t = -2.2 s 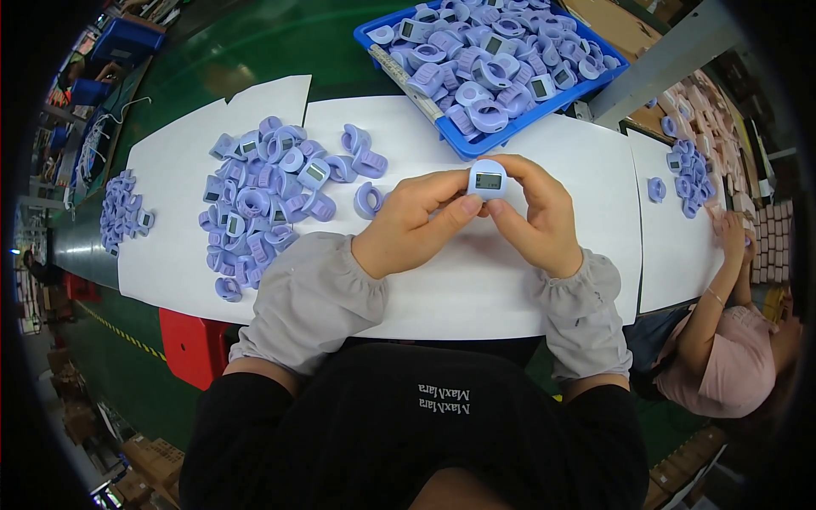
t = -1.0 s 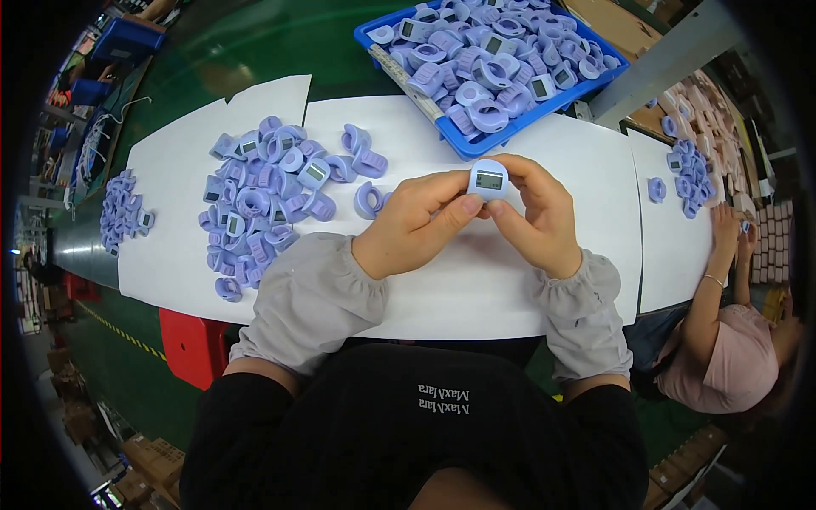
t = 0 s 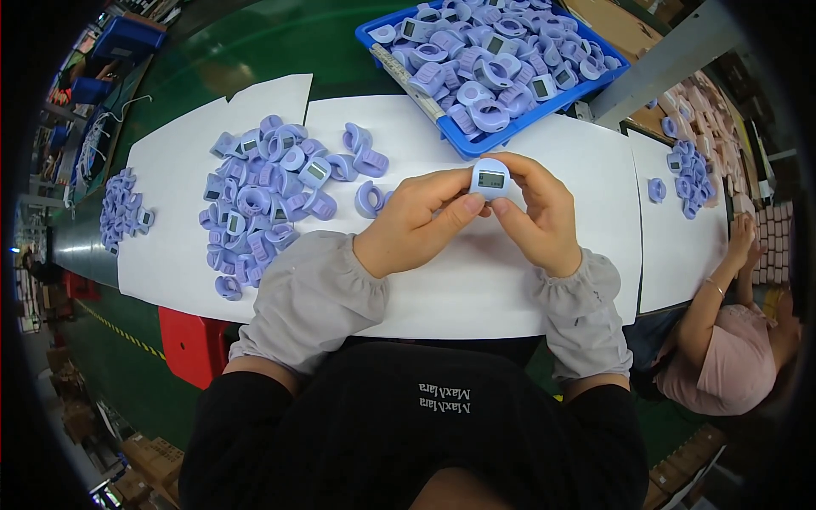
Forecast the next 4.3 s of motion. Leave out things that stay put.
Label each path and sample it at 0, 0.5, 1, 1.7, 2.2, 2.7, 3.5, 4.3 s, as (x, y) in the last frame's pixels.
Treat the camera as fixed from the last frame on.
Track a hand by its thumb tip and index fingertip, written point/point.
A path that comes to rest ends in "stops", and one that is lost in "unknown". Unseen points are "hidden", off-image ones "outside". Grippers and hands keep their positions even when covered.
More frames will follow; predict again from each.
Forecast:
lavender digital ring counter: (490, 180) (490, 178) (488, 178) (477, 174) (476, 174) (473, 173) (486, 171) (478, 176)
left hand: (478, 201)/(492, 184) (479, 207)/(491, 184) (477, 205)/(489, 182) (477, 204)/(482, 178) (473, 204)/(481, 179) (473, 200)/(482, 182) (469, 186)/(492, 176) (460, 192)/(477, 176)

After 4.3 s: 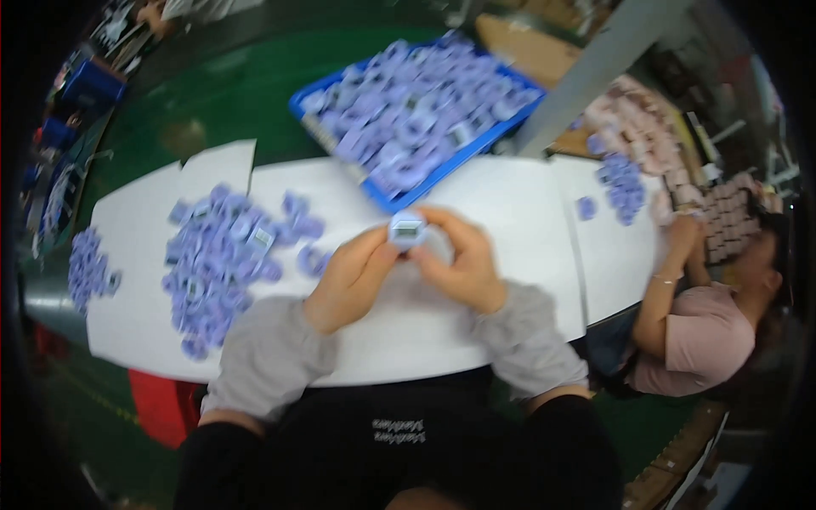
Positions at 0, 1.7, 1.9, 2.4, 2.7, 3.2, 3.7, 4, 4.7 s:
lavender digital ring counter: (407, 231) (316, 258) (382, 225) (407, 205) (389, 211) (347, 183) (347, 201) stops
left hand: (391, 247)/(407, 230) (326, 280)/(337, 252) (385, 249)/(395, 224) (411, 227)/(417, 209) (394, 233)/(399, 212) (390, 230)/(370, 177) (388, 241)/(369, 201) (387, 235)/(365, 200) (388, 233)/(366, 208)
right hand: (414, 253)/(411, 212) (588, 117)/(607, 113) (593, 90)/(618, 90) (596, 79)/(607, 82) (608, 92)/(613, 91) (420, 229)/(411, 230) (403, 248)/(405, 242) (427, 230)/(428, 225) (411, 268)/(406, 233)

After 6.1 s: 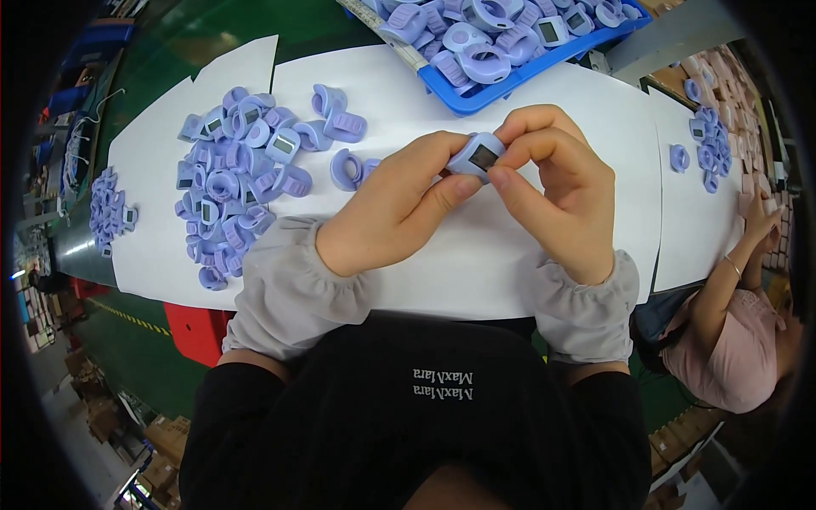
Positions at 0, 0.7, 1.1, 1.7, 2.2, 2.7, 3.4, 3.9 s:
lavender digital ring counter: (478, 156) (476, 155) (486, 166) (480, 141) (578, 149) (670, 170) stops
lavender digital ring counter: (372, 170) (372, 170) (372, 170) (372, 170) (372, 170) (472, 135) (443, 112) (462, 135)
left hand: (472, 186)/(477, 155) (470, 185)/(476, 155) (475, 195)/(484, 163) (471, 171)/(489, 137) (366, 173)/(346, 168) (454, 140)/(465, 120) (443, 122)/(467, 99) (433, 131)/(435, 117)
right hand: (495, 182)/(505, 169) (490, 173)/(500, 159) (489, 180)/(474, 128) (532, 138)/(501, 99) (654, 136)/(679, 118) (601, 309)/(614, 292) (536, 337)/(536, 295) (468, 167)/(467, 118)

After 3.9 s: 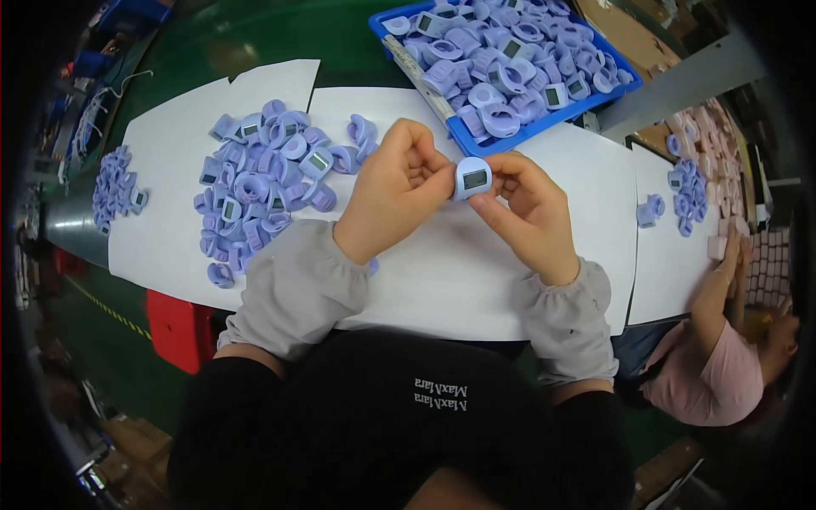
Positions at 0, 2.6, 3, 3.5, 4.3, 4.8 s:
left hand: (448, 173)/(451, 161) (458, 196)/(473, 179) stops
right hand: (474, 205)/(478, 166) (476, 200)/(480, 152) (477, 199)/(481, 150) stops

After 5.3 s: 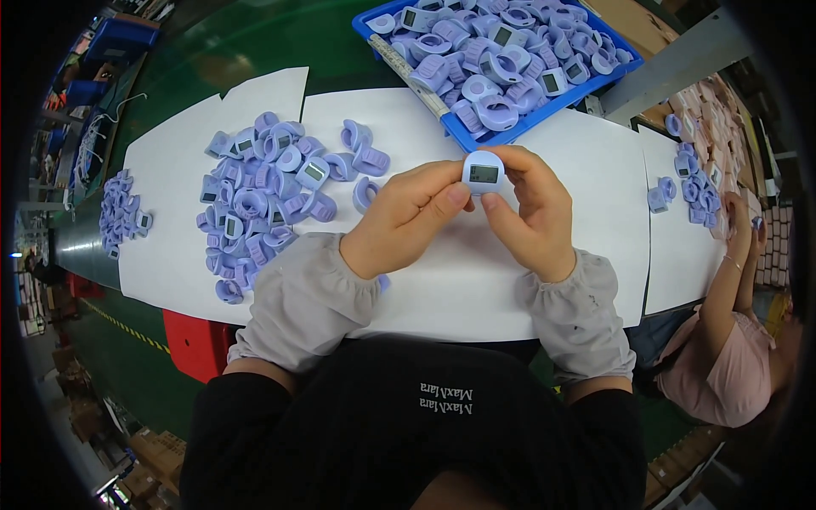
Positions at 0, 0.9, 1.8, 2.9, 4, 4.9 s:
lavender digital ring counter: (483, 173) (497, 174) (644, 172) stops
lavender digital ring counter: (371, 161) (371, 161) (474, 198) (481, 176) (489, 179) (660, 136)
left hand: (463, 193)/(481, 173) (467, 191)/(475, 190) (456, 198)/(471, 166) (466, 201)/(484, 175) (467, 195)/(493, 177) (391, 213)/(366, 190)
right hand: (486, 198)/(482, 150) (487, 196)/(497, 151) (460, 227)/(470, 171) (489, 205)/(487, 146) (480, 203)/(489, 154) (523, 176)/(522, 151)

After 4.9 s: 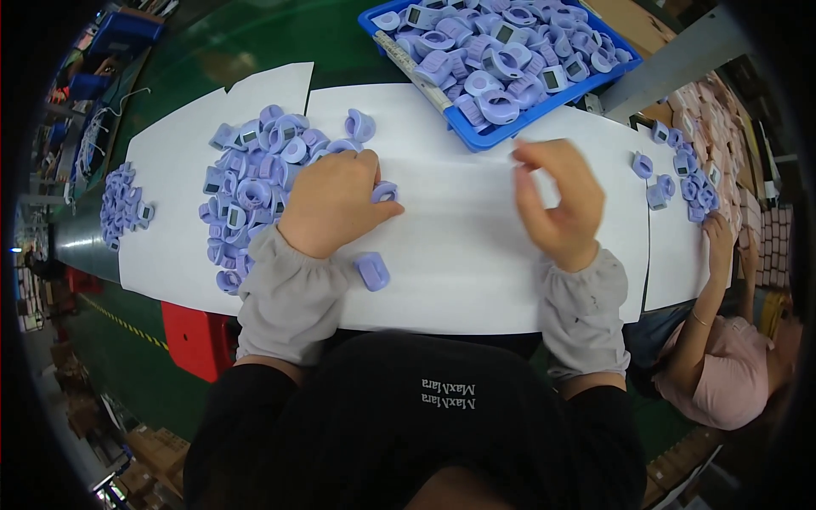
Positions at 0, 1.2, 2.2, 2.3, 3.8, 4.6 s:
lavender digital ring counter: (383, 194) (493, 173) (485, 172) (485, 171) hidden hidden
lavender digital ring counter: (360, 125) (360, 125) (360, 125) (360, 125) (355, 126) (466, 154)
left hand: (393, 205)/(369, 182) (476, 206)/(487, 186) (471, 196)/(492, 174) (471, 196)/(492, 174) (366, 138)/(347, 138) (459, 179)/(449, 123)
right hand: (523, 168)/(522, 144) (490, 191)/(487, 147) (487, 198)/(488, 144) (488, 199)/(488, 145) (513, 24)/outside (480, 184)/(476, 137)

